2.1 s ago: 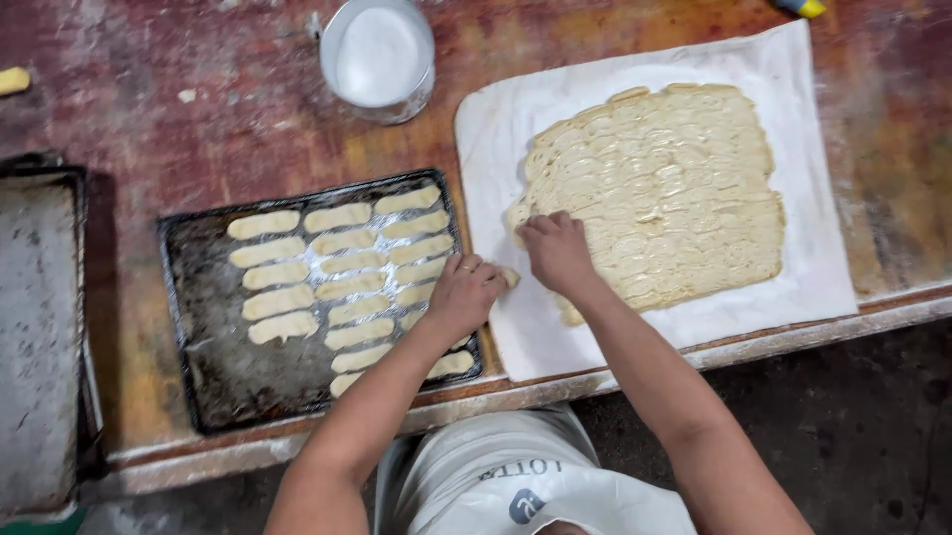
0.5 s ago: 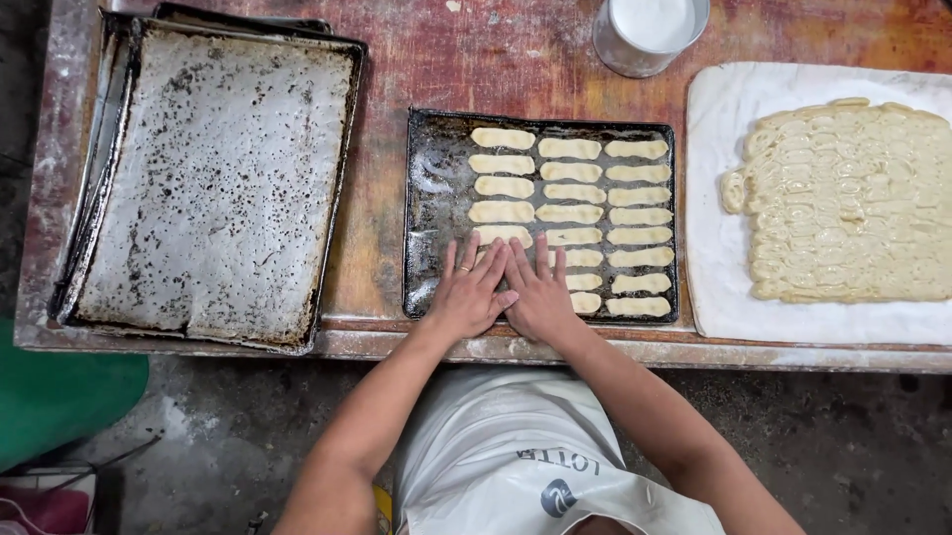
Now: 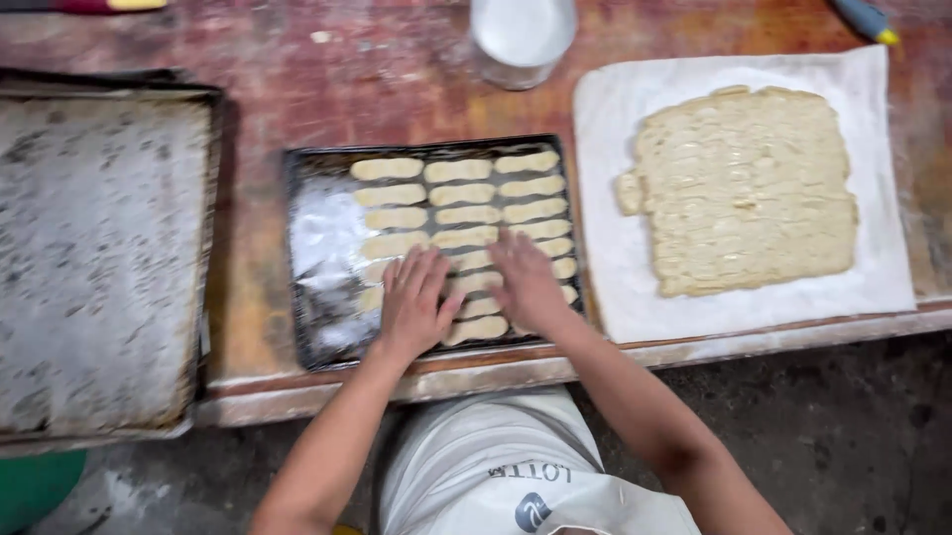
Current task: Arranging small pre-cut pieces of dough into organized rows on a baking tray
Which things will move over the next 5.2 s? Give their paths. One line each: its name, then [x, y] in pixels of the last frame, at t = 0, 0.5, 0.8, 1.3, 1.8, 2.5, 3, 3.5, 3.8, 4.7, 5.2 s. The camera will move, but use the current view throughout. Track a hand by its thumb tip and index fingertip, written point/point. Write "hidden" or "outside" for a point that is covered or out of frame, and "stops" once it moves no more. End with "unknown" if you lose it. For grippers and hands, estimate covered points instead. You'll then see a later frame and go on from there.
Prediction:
oblong dough piece: [629, 193] [617, 209] [587, 237] [404, 325] [402, 326] [398, 327] stops
oblong dough piece: hidden hidden hidden hidden hidden hidden hidden hidden hidden [662, 300] [401, 346]
left hand: [465, 295]/[453, 265] [613, 220]/[610, 219] [578, 238]/[579, 231] [397, 327]/[399, 314] [394, 337]/[391, 318] [387, 337]/[385, 320] [404, 368]/[393, 321] [389, 373]/[377, 327] [389, 367]/[381, 323] [631, 311]/[619, 312] [406, 349]/[401, 328]
right hand: [490, 285]/[490, 243] [645, 200]/[633, 189] [619, 226]/[609, 195] [411, 324]/[412, 313] [408, 338]/[410, 314] [406, 336]/[404, 321] [387, 366]/[401, 319] [372, 382]/[383, 332] [392, 373]/[408, 323] [659, 318]/[659, 292] [419, 351]/[420, 330]

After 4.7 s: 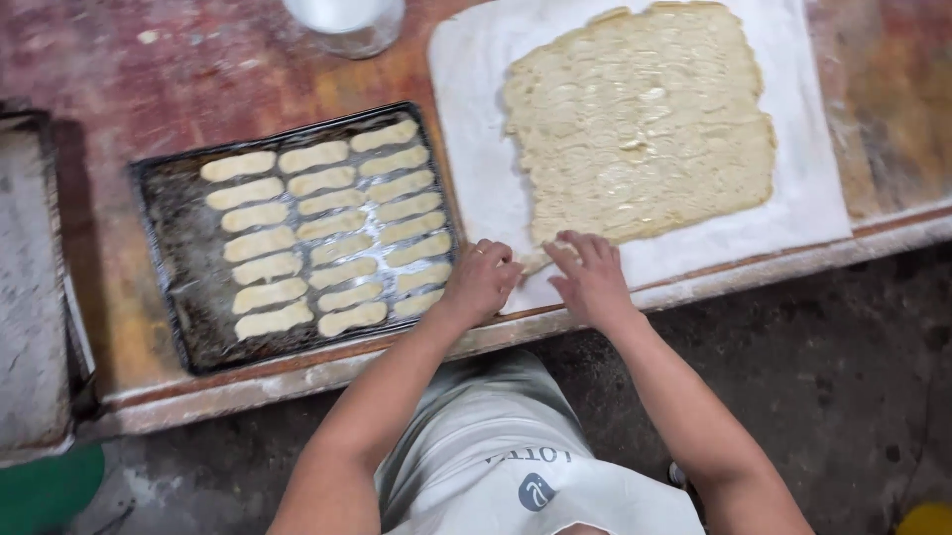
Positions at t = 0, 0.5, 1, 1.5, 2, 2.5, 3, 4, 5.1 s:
oblong dough piece: [534, 260] [286, 333] [293, 340] [288, 344] [275, 347] [260, 358] [273, 354] stops
oblong dough piece: hidden hidden hidden hidden hidden hidden hidden [296, 318] [229, 359]
left hand: [517, 274]/[509, 276] [286, 341]/[280, 321] [274, 349]/[274, 337] [275, 348]/[275, 342] [269, 352]/[272, 340] [264, 403]/[257, 353] [385, 327]/[373, 297] [270, 339]/[266, 321] [226, 398]/[200, 361]
right hand: [550, 277]/[544, 250] [298, 342]/[301, 320] [315, 340]/[317, 323] [302, 339]/[306, 327] [285, 350]/[284, 339] [262, 406]/[280, 343] [433, 301]/[429, 272] [294, 332]/[287, 314] [217, 406]/[207, 355]

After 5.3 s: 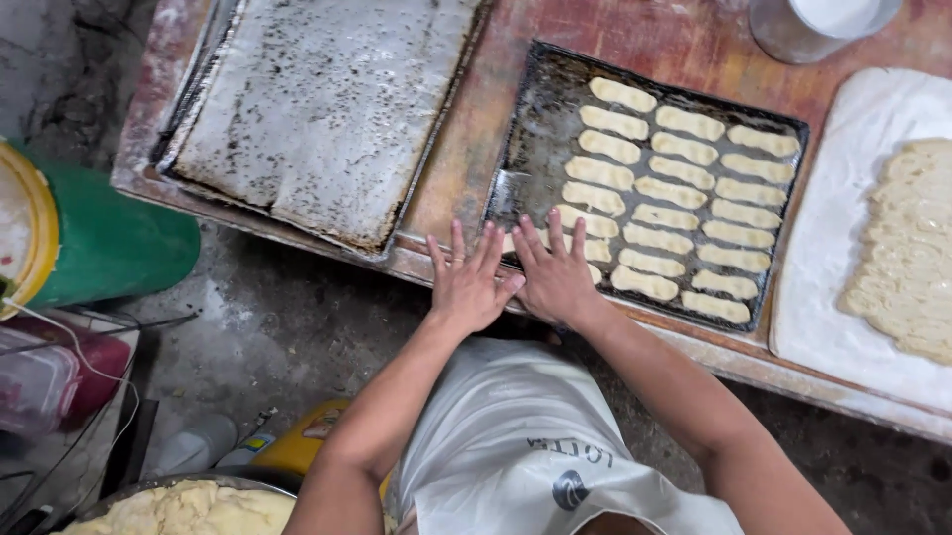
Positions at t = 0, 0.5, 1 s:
oblong dough piece: [506, 242] [478, 241] [478, 241]
left hand: [520, 287]/[500, 240] [569, 261]/[563, 223] [832, 310]/[842, 300]
right hand: [504, 285]/[512, 237] [565, 278]/[581, 226] [839, 313]/[844, 303]

